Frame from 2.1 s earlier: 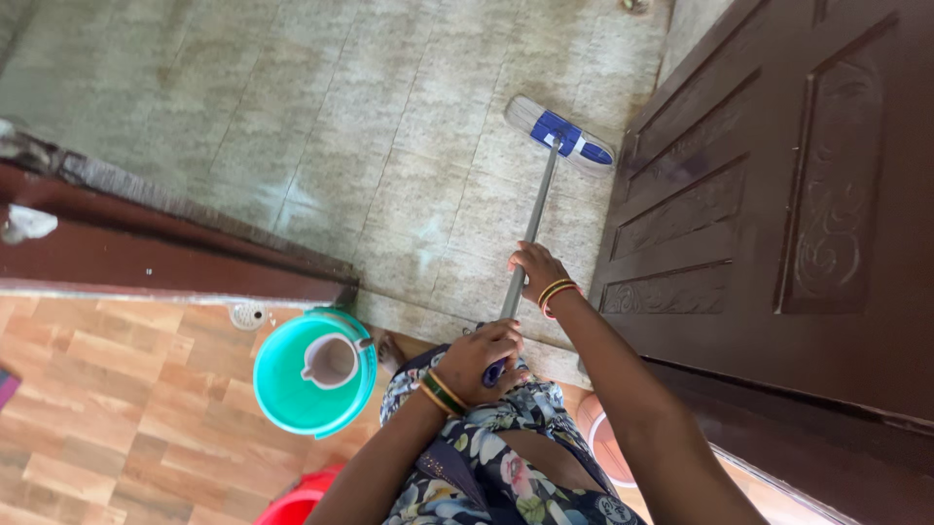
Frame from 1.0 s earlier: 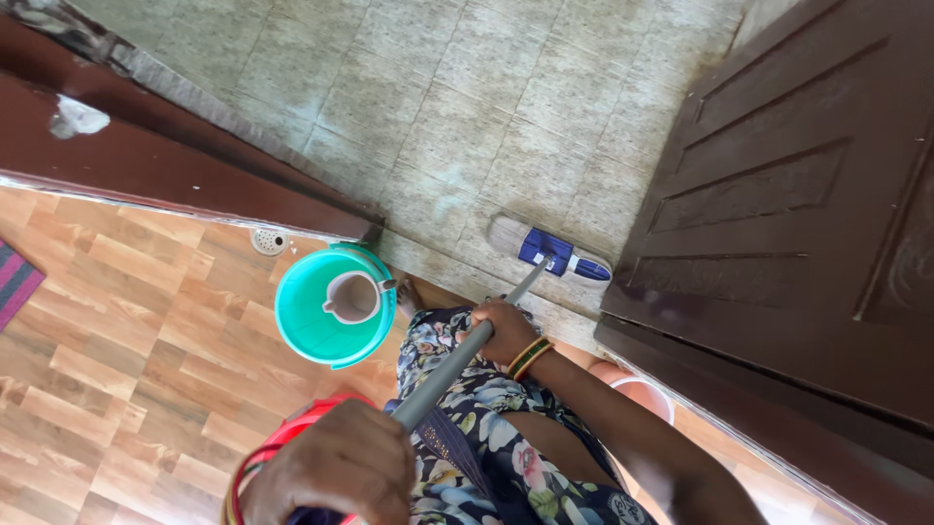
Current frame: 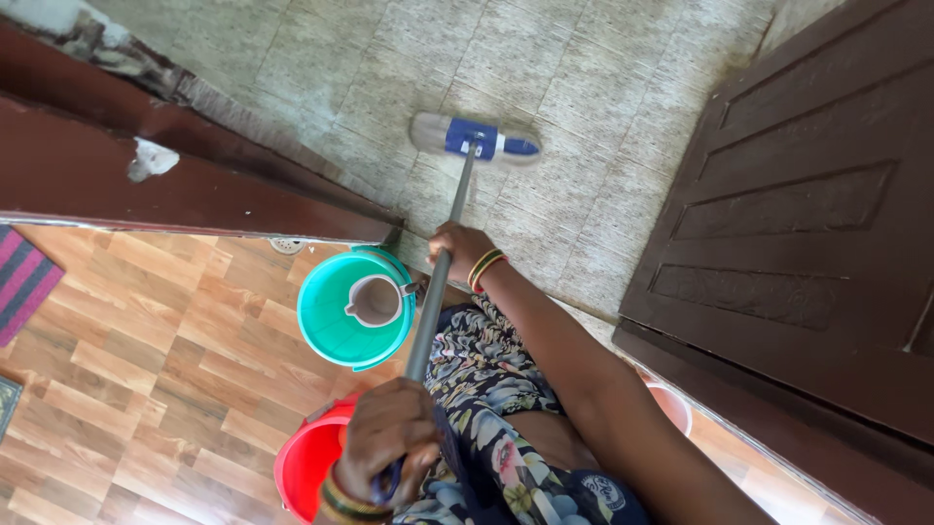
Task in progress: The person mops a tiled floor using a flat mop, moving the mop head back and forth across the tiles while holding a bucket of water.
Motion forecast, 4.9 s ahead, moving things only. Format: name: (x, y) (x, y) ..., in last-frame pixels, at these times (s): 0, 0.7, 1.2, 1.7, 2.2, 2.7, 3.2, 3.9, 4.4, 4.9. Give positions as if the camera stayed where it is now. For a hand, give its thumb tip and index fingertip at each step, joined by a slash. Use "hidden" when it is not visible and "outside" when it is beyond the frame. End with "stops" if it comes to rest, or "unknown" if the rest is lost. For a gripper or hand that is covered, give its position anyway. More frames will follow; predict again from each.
blue flat mop with grey handle: (458, 201) (499, 164) (535, 238) (565, 209) (576, 148) (608, 197) (630, 165) (619, 151) (605, 166) (644, 150)
left hand: (440, 446)/(434, 438) (504, 365)/(507, 333) (490, 482)/(501, 463) (528, 444)/(530, 427) (542, 349)/(539, 334) (568, 408)/(560, 378) (596, 336)/(574, 327) (548, 337)/(532, 306) (503, 312)/(506, 301) (592, 299)/(590, 286)
right hand: (432, 260)/(444, 260) (475, 245)/(470, 232) (457, 295)/(483, 300) (484, 254)/(506, 268) (514, 237)/(521, 218) (534, 259)/(540, 253) (553, 218)/(562, 217) (525, 261)/(532, 234) (501, 256)/(517, 253) (546, 229)/(561, 228)

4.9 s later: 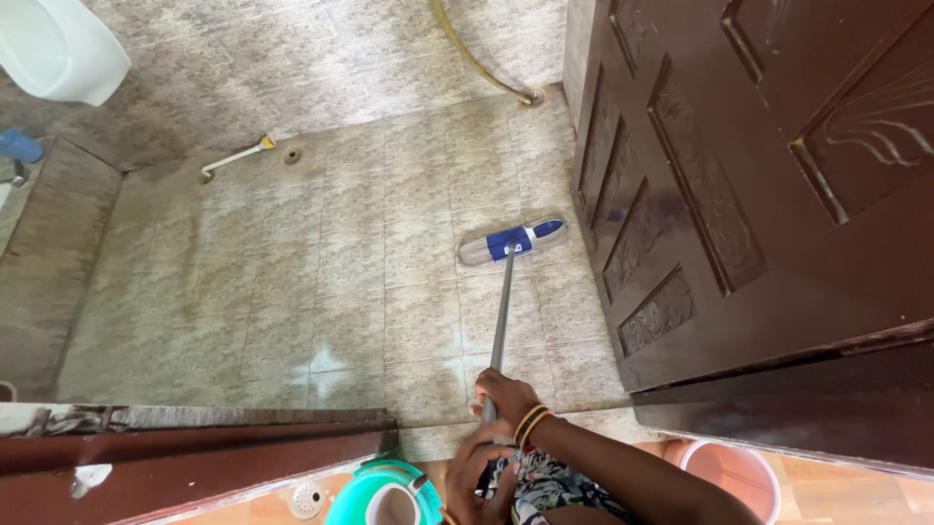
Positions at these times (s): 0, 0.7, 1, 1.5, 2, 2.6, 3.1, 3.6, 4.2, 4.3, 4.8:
blue flat mop with grey handle: (502, 314) (508, 229) (511, 174) (513, 189) (492, 300) (505, 253) (488, 297) (497, 304) (503, 301) (499, 320) (481, 381)
left hand: (514, 464)/(505, 454) (522, 351)/(520, 351) (535, 249)/(526, 241) (534, 265)/(525, 269) (491, 406)/(481, 409) (514, 377)/(510, 369) (464, 427)/(457, 428) (502, 464)/(485, 465) (515, 469)/(497, 459) (488, 494)/(469, 480) outside
right hand: (472, 408)/(485, 400) (483, 324)/(494, 317) (507, 243)/(508, 236) (518, 266)/(503, 247) (464, 380)/(475, 372) (488, 332)/(498, 323) (462, 374)/(474, 362) (471, 359)/(489, 364) (505, 364)/(499, 355) (492, 383)/(491, 372) (468, 435)/(489, 439)

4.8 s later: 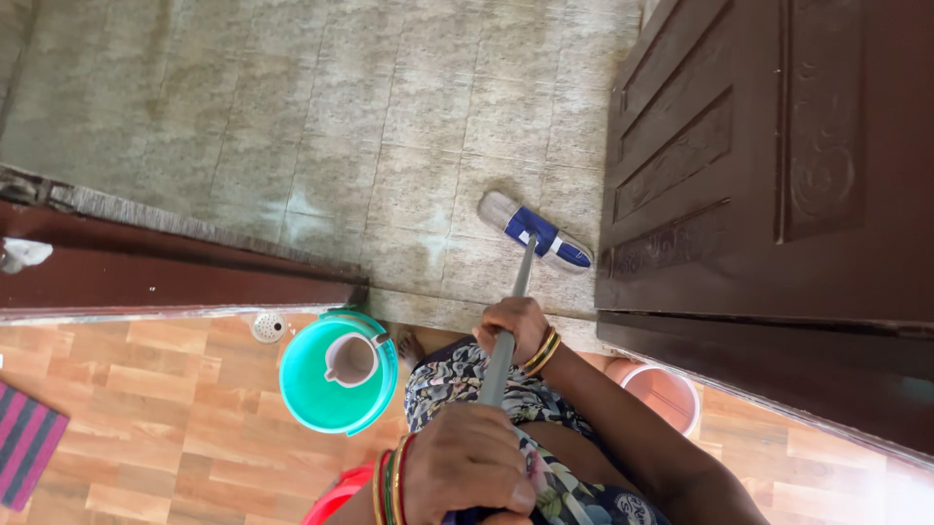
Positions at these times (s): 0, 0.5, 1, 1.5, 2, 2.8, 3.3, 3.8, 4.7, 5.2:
blue flat mop with grey handle: (522, 277) (524, 217) (499, 254) (481, 252) (502, 209) (458, 338) (414, 360) (401, 278) (429, 223) (418, 127)
left hand: (531, 524)/(516, 503) (513, 393)/(510, 380) (468, 436)/(455, 430) (471, 457)/(464, 450) (507, 408)/(499, 386) outside outside (421, 495)/(418, 477) (481, 369)/(478, 351) (462, 266)/(459, 255)
right hand: (478, 328)/(498, 336) (506, 287)/(507, 277) (472, 321)/(472, 308) (455, 301)/(464, 304) (499, 291)/(488, 275) (409, 417)/(417, 397) (342, 451)/(378, 436) (374, 354)/(386, 345) (432, 343)/(431, 319) (421, 241)/(425, 226)

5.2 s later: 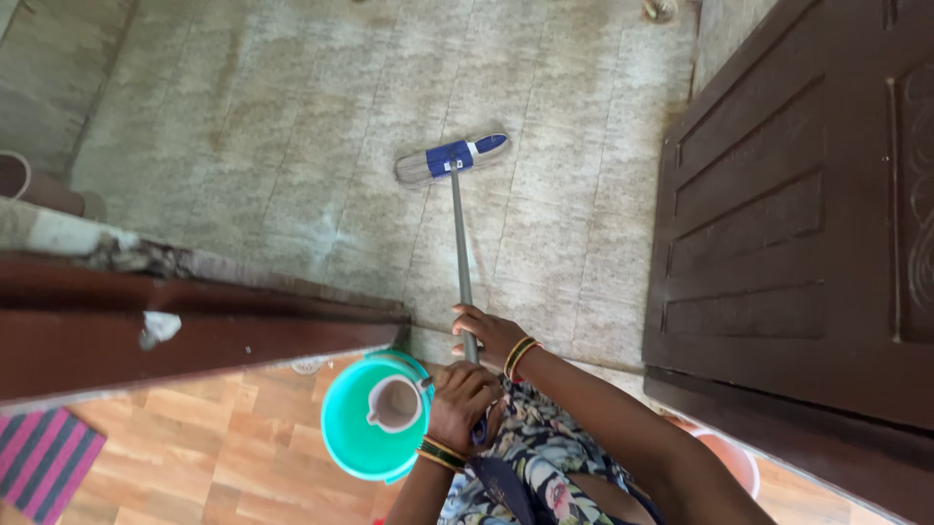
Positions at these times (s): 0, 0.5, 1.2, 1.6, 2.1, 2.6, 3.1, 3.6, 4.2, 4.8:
blue flat mop with grey handle: (460, 236) (460, 114) (453, 154) (453, 252) (457, 226) (488, 206) (551, 255) (638, 301) (637, 236) (620, 228)
left hand: (501, 406)/(499, 394) (495, 197)/(485, 158) (485, 270)/(470, 254) (427, 419)/(419, 419) (424, 356)/(411, 366) (493, 352)/(489, 349) (549, 426)/(539, 408) (634, 512)/(637, 505) (654, 384)/(646, 381) (619, 402)/(592, 383)
right hand: (454, 348)/(459, 332) (475, 212)/(464, 176) (474, 228)/(444, 208) (421, 354)/(433, 339) (420, 299)/(433, 300) (478, 286)/(474, 282) (498, 312)/(499, 313) (552, 346)/(572, 350) (556, 276)/(569, 283) (559, 323)/(564, 299)

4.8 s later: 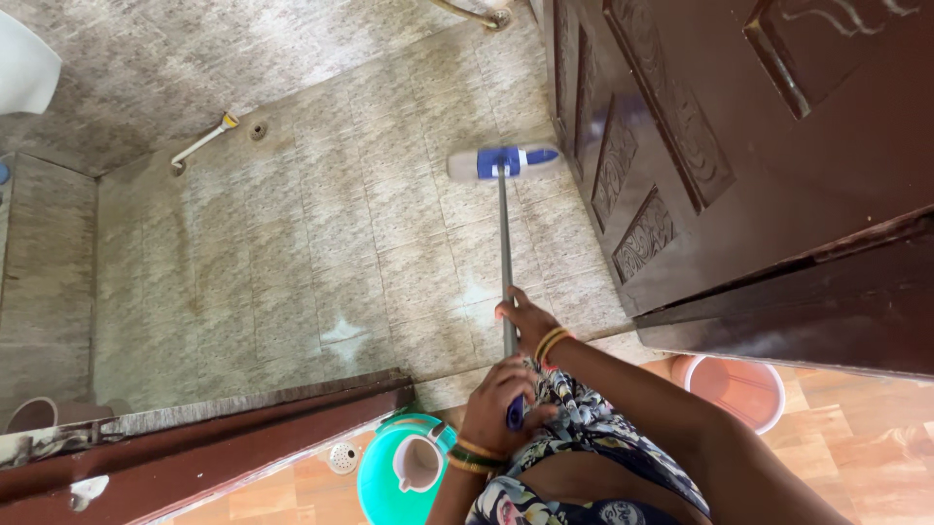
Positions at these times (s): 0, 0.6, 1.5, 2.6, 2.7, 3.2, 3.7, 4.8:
blue flat mop with grey handle: (505, 241) (492, 223) (481, 248) (489, 283) (496, 294) (509, 336) (501, 403) (397, 458)
left hand: (555, 412)/(525, 405) (514, 345)/(501, 353) (483, 414)/(457, 398) (455, 456)/(452, 458) (446, 469)/(444, 467) outside outside unknown
right hand: (512, 344)/(504, 321) (479, 304)/(487, 293) (481, 337)/(458, 313) (465, 349)/(469, 336) (461, 354)/(471, 342) (473, 401)/(473, 384) (452, 479)/(456, 459) outside

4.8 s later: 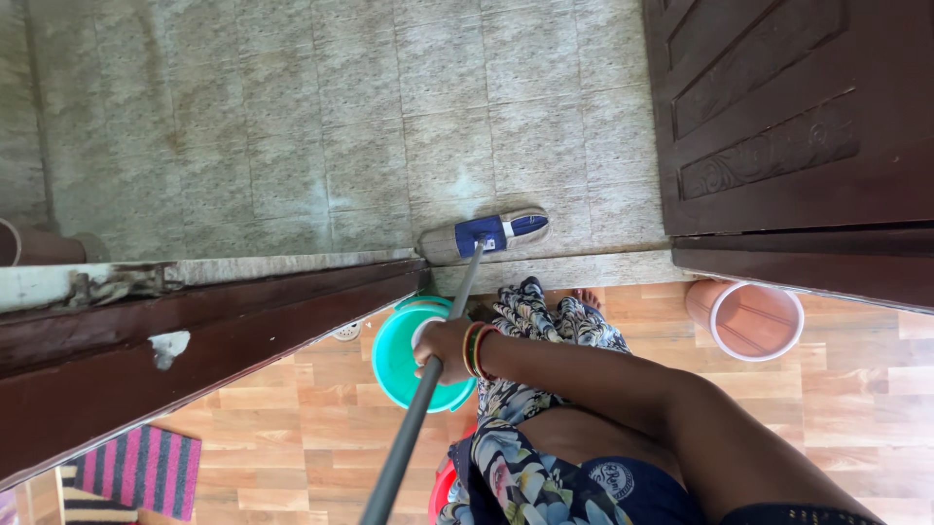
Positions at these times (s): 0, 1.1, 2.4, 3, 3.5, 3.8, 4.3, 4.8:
blue flat mop with grey handle: (460, 302) (536, 148) (579, 71) (572, 107) (589, 115) (601, 68) (582, 134) (492, 124)
right hand: (422, 377)/(436, 368) (513, 236)/(510, 217) (562, 174)/(564, 154) (550, 234)/(549, 208) (541, 217)/(558, 216) (588, 175)/(572, 171) (534, 241)/(535, 231) (459, 230)/(456, 224)

